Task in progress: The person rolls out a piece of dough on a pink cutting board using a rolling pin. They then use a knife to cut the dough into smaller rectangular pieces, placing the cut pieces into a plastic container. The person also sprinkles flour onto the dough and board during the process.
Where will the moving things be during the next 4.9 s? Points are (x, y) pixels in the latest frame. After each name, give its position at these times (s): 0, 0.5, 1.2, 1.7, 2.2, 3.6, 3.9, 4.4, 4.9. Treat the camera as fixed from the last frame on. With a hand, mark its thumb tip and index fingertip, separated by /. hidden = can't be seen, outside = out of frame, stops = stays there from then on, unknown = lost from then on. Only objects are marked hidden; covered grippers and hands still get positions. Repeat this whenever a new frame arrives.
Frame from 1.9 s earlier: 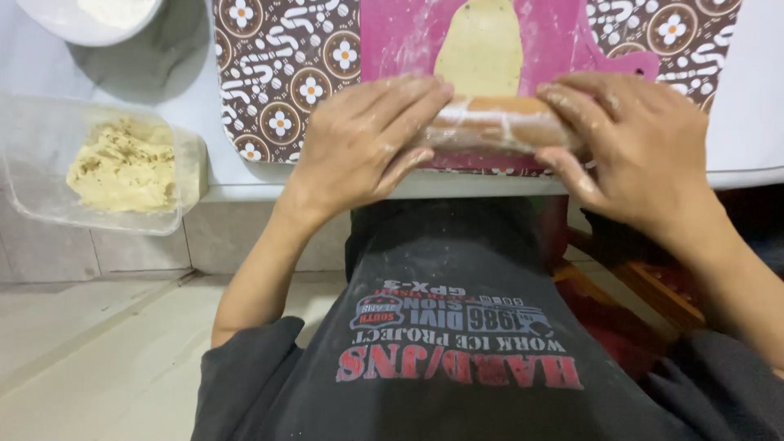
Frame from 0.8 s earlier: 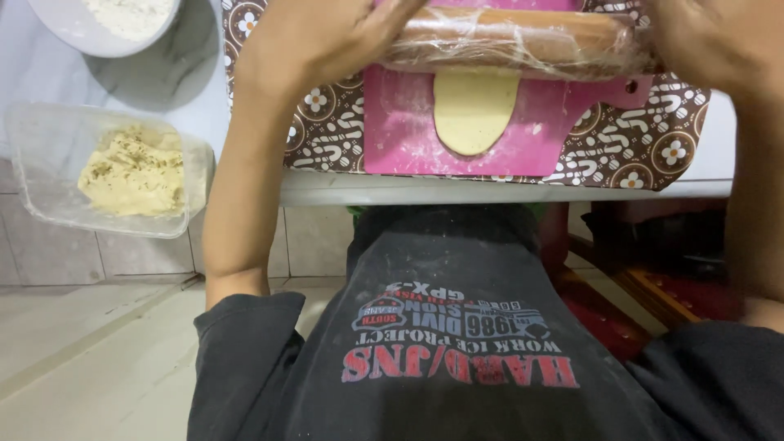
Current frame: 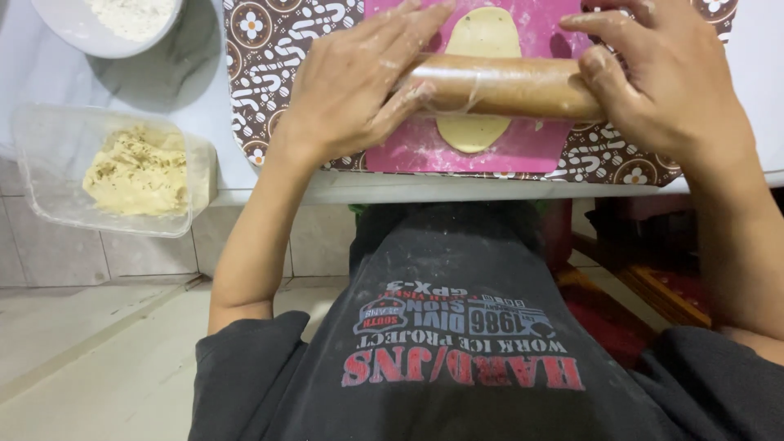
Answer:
wooden rolling pin wrapped in plastic: (505, 87) (495, 125) (503, 87) (503, 79) (503, 71) (489, 155) (518, 50) (512, 65) (507, 77)
left hand: (439, 87)/(445, 7) (429, 160)/(438, 85) (412, 109)/(420, 39) unknown
right hand: (589, 55)/(571, 22) (545, 152)/(558, 81) (570, 128)/(582, 48) unknown

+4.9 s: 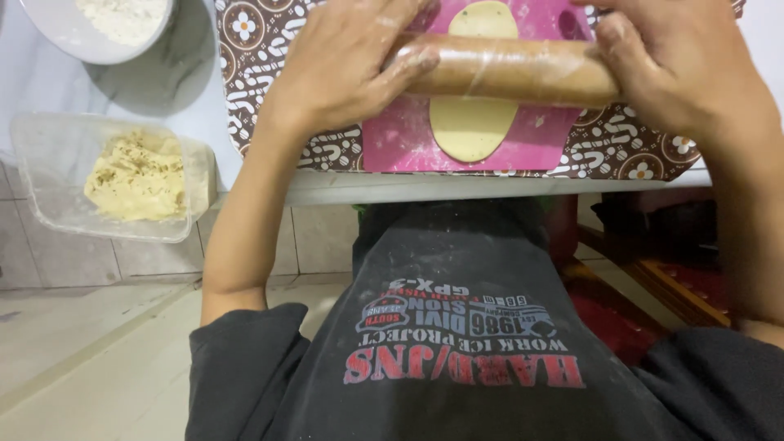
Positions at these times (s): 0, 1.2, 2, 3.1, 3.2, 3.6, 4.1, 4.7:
wooden rolling pin wrapped in plastic: (507, 70) (503, 27) (499, 63) (491, 150) (496, 124) (499, 24) (500, 48) (488, 101)
right hand: (612, 24)/(617, 27) (574, 79)/outside (594, 9)/(613, 28) (551, 184)/(545, 116) (571, 159)/(561, 86) (569, 69)/outside outside/(624, 9) (558, 119)/(556, 55)

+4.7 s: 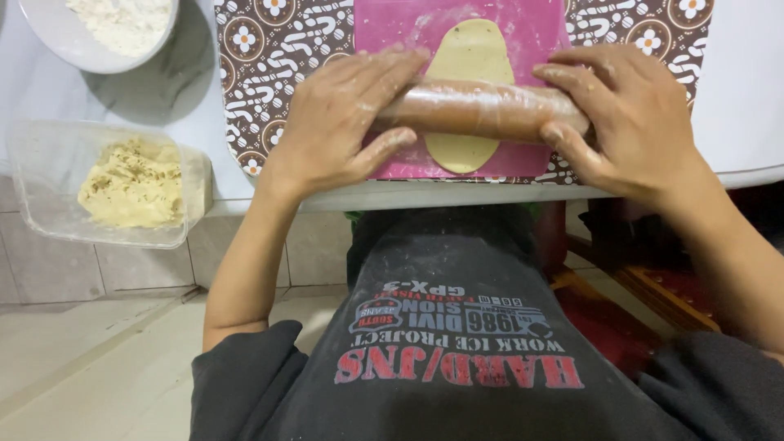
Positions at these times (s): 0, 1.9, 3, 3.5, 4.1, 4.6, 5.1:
wooden rolling pin wrapped in plastic: (480, 110) (495, 62) (493, 93) (497, 65) (502, 61) (492, 76) (485, 116)
left hand: (420, 136)/(426, 57) (429, 54)/(414, 24) (433, 127)/(434, 43) (434, 117)/(427, 17) (438, 79)/(412, 32) (427, 72)/(420, 15) (427, 142)/(429, 57)
right hand: (546, 127)/(543, 69) (595, 6)/(616, 30) (534, 139)/(541, 58) (567, 77)/(548, 42) (574, 66)/(550, 37) (587, 15)/(610, 38) (549, 119)/(553, 51)

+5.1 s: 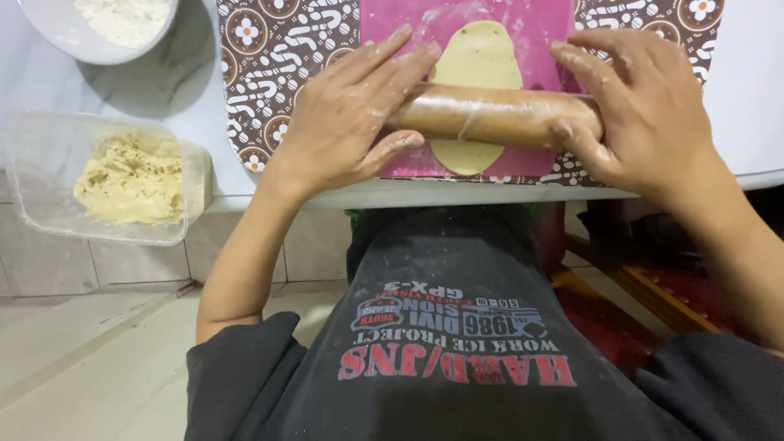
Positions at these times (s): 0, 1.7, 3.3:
wooden rolling pin wrapped in plastic: (492, 115) (504, 59) (640, 6)
left hand: (433, 140)/(437, 54) (443, 21)/(427, 5) (501, 175)/(519, 92)
right hand: (556, 119)/(562, 50) outside/(615, 16) (638, 64)/outside

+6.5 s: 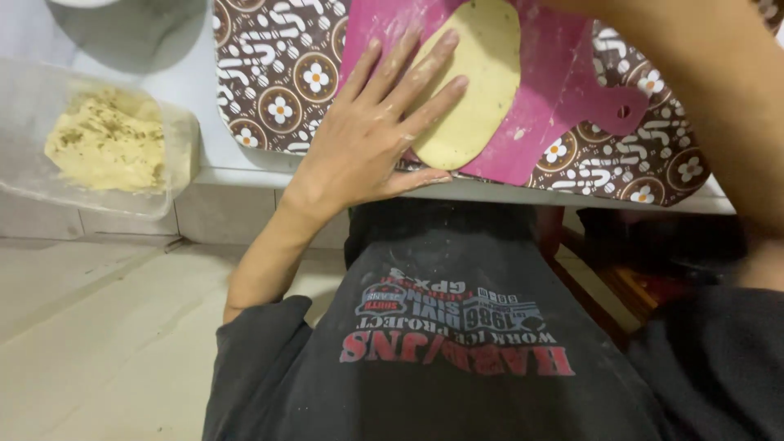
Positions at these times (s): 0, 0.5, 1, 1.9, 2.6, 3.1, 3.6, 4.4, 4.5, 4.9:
pink cutting board: (463, 78) (467, 74) (453, 67) (422, 67) stops
kitchen knife: hidden hidden hidden (475, 82) (471, 82) (465, 81) (462, 71) (466, 68) (470, 68) (470, 73)
left hand: (460, 178)/(472, 78) (418, 160)/(416, 81) (355, 118)/(357, 64) (450, 116)/(438, 15) (450, 120)/(437, 15) (452, 123)/(434, 14) (457, 128)/(413, 1) (457, 126)/outside stops

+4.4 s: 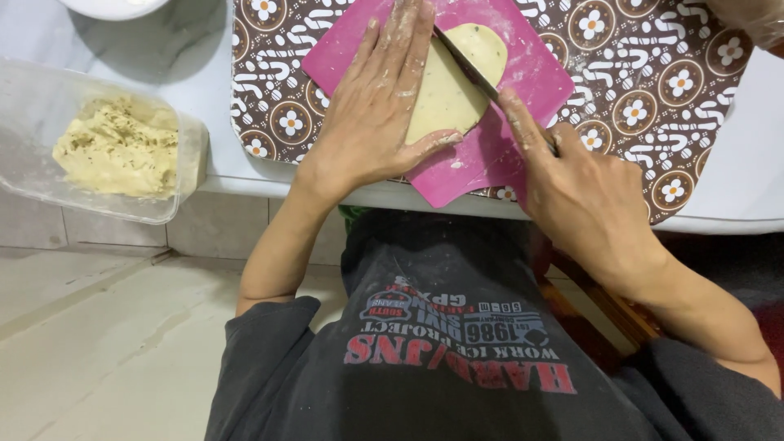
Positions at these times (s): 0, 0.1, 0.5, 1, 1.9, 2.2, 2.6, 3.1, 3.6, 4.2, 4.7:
small rounded dough offcut: (484, 50) (484, 50) (484, 50) (484, 50) (486, 29) (491, 36) (491, 43) (104, 66) (138, 123) (125, 122) (121, 132)
kitchen knife: (479, 80) (483, 81) (483, 85) (478, 87) (482, 59) (590, 13) (572, 13) (576, 13) (578, 14) (581, 19) (513, 66)
left hand: (467, 135)/(429, 15) (466, 134)/(428, 14) (468, 135)/(428, 13) (470, 135)/(430, 15) (470, 129)/(409, 7) (462, 70)/(478, 3) (457, 35)/(482, 17) (79, 85)/(82, 52) (124, 131)/(120, 95) (115, 124)/(95, 82) (395, 160)/(381, 50)
right hand: (528, 161)/(511, 92) (523, 166)/(518, 91) (525, 176)/(515, 108) (529, 179)/(502, 111) (535, 144)/(517, 73) (602, 87)/(618, 5) (591, 84)/(604, 5) (596, 82)/(607, 6) (596, 82)/(607, 7) (599, 99)/(613, 16) (503, 198)/(555, 90)

